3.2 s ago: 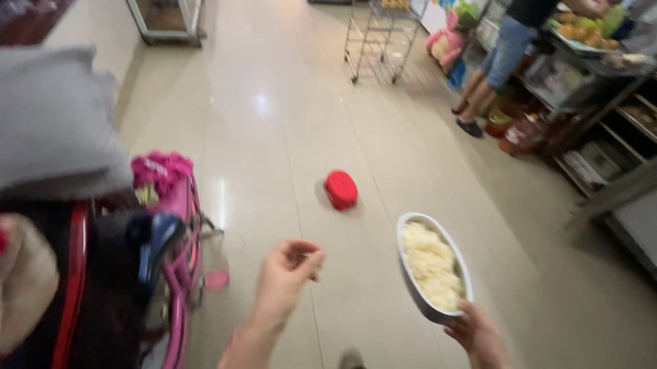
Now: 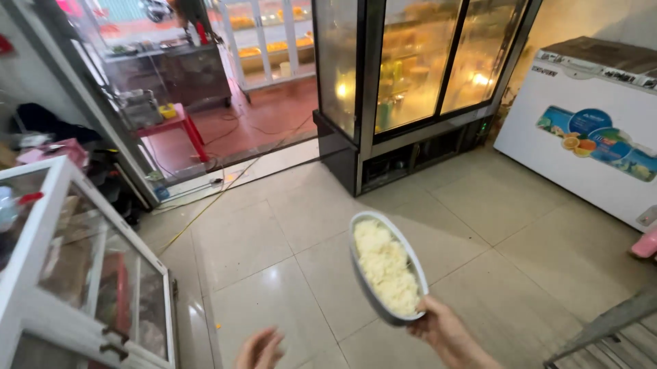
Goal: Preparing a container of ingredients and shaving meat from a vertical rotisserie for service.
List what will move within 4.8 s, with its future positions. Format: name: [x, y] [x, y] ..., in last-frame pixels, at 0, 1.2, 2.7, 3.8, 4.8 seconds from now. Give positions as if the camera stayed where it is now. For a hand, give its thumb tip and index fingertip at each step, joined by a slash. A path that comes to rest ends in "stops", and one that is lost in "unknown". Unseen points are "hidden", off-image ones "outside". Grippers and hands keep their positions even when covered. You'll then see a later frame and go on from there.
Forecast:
white oval container of pale shredded food: [388, 268] [260, 110] [251, 62] [182, 47] [151, 31]
left hand: [277, 341]/[273, 332] [222, 149]/[223, 150] [208, 51]/[209, 52] [163, 44]/[164, 46] [131, 46]/[133, 47]
right hand: [420, 306]/[408, 300] [271, 112]/[268, 116] [255, 63]/[254, 67] [188, 44]/[187, 48] [152, 27]/[155, 31]

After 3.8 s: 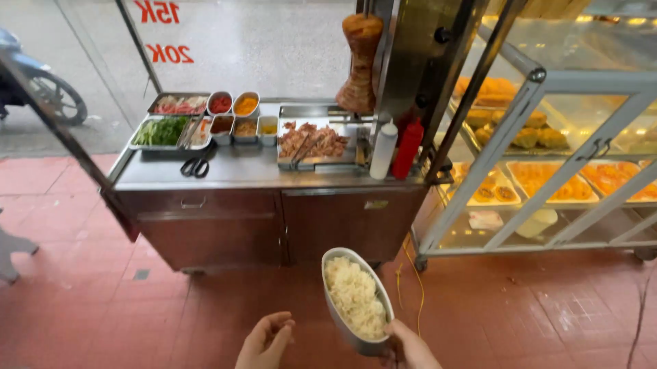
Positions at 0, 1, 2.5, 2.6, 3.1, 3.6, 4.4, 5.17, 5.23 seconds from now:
white oval container of pale shredded food: [356, 299] [272, 103] stops
metal tongs: [301, 150] [301, 150] [301, 150] [302, 143] [306, 147] [296, 150] [289, 122] [293, 107] [298, 105]
long knife with wooden handle: [361, 147] [361, 147] [361, 147] [349, 145] [335, 148] [332, 159] [298, 142] [325, 103] [324, 86]
left hand: [287, 331]/[288, 320] [195, 168]/[200, 167] [286, 147]/[288, 148] [298, 152]/[294, 148] [298, 155]/[299, 144] [283, 155]/[283, 147] [273, 121]/[276, 118] [285, 109]/[288, 114] [290, 106]/[294, 112]
right hand: [390, 329]/[376, 328] [276, 97]/[277, 104] [350, 160]/[362, 148] [342, 160]/[355, 150] [329, 163]/[335, 164] [329, 169]/[324, 174] [297, 158]/[302, 158] [325, 122]/[332, 113] [324, 108]/[330, 94]

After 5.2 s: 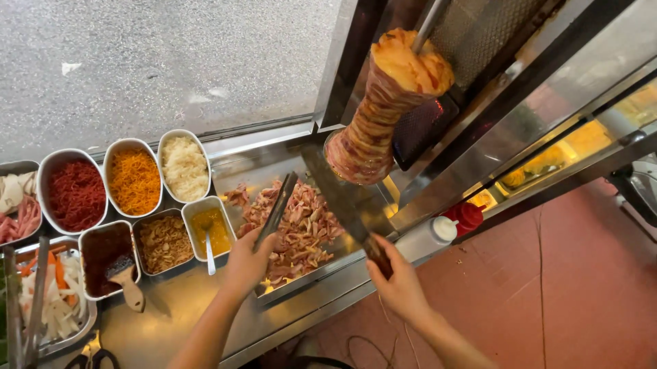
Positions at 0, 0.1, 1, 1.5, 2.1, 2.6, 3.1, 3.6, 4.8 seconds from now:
metal tongs: [275, 212] [284, 207] hidden hidden [263, 208] [295, 202] [290, 192] [315, 185] [312, 173]
long knife with wooden handle: [344, 205] [344, 184] hidden hidden [299, 230] [317, 194] [411, 104] [412, 94] [384, 113]
right hand: [371, 266]/[373, 238] [373, 250]/[376, 215] [374, 181]/[371, 163] outside [327, 179]/[335, 131] [337, 269]/[332, 231] [408, 197]/[420, 170] [425, 171]/[439, 138] [393, 175]/[398, 151]

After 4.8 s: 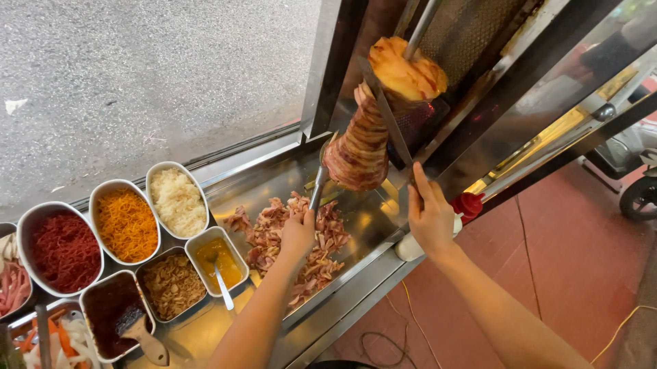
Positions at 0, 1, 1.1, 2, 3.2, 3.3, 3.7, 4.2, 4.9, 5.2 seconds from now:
metal tongs: [318, 191] [319, 191] [319, 191] [318, 196] [317, 193] [318, 193] [319, 192] [316, 191] [315, 190] [298, 207]
long knife with wooden handle: [393, 128] [382, 144] [374, 119] [369, 168] [352, 167] [359, 192] [351, 177] [348, 182] [345, 183] [340, 210]
left hand: [310, 213]/[316, 222] [314, 216]/[322, 229] [313, 216]/[323, 230] [314, 216]/[323, 232] [310, 214]/[321, 229] [312, 215]/[321, 230] [314, 215]/[318, 223] [310, 215]/[314, 221] [309, 212]/[314, 222] [299, 227]/[298, 236]
right hand: [410, 188]/[413, 163] [397, 196]/[402, 171] [394, 177]/[400, 151] [382, 217]/[386, 189] [363, 214]/[368, 184] [373, 244]/[378, 214] [364, 228]/[368, 198] [365, 228]/[366, 199] [363, 229]/[364, 200] [358, 249]/[357, 219]

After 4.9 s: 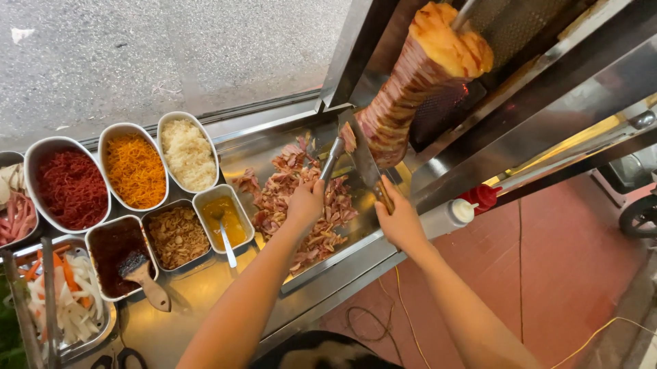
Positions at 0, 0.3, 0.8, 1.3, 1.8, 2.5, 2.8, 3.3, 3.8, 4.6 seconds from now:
metal tongs: [332, 162] [313, 177] [329, 191] [338, 176] [333, 159] [337, 170] stops
long knife with wooden handle: [365, 159] [356, 185] [364, 163] [467, 98] [459, 101] [435, 83] [437, 62] [427, 80] [420, 108] [407, 101]
left hand: [323, 183]/[326, 194] [312, 197]/[309, 206] [331, 214]/[317, 219] [342, 196]/[341, 202] [333, 179]/[332, 189] [332, 191]/[333, 195] [330, 193]/[336, 201] [330, 190]/[334, 194] stops
right hand: [377, 207]/[381, 178] [370, 227]/[372, 197] [383, 228]/[391, 199] [461, 188]/[488, 159] [465, 180]/[484, 152] [444, 159]/[454, 130] [437, 143]/[451, 116] [435, 156]/[444, 132] [429, 176]/[435, 151] [416, 166]/[425, 137]

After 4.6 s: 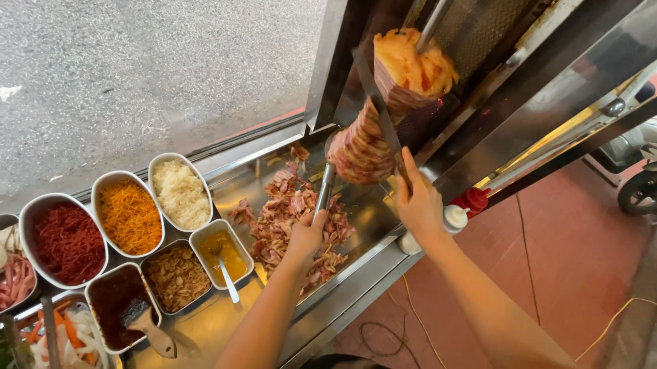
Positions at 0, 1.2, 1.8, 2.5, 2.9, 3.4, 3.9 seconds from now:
long knife with wooden handle: [382, 118] [384, 174] [375, 171] [356, 163] [350, 152] [347, 162] [347, 170]
right hand: [400, 179]/[404, 149] [396, 228]/[403, 200] [382, 214]/[389, 186] [367, 209]/[372, 179] [364, 199]/[367, 171] [361, 208]/[364, 179] [367, 215]/[366, 185]

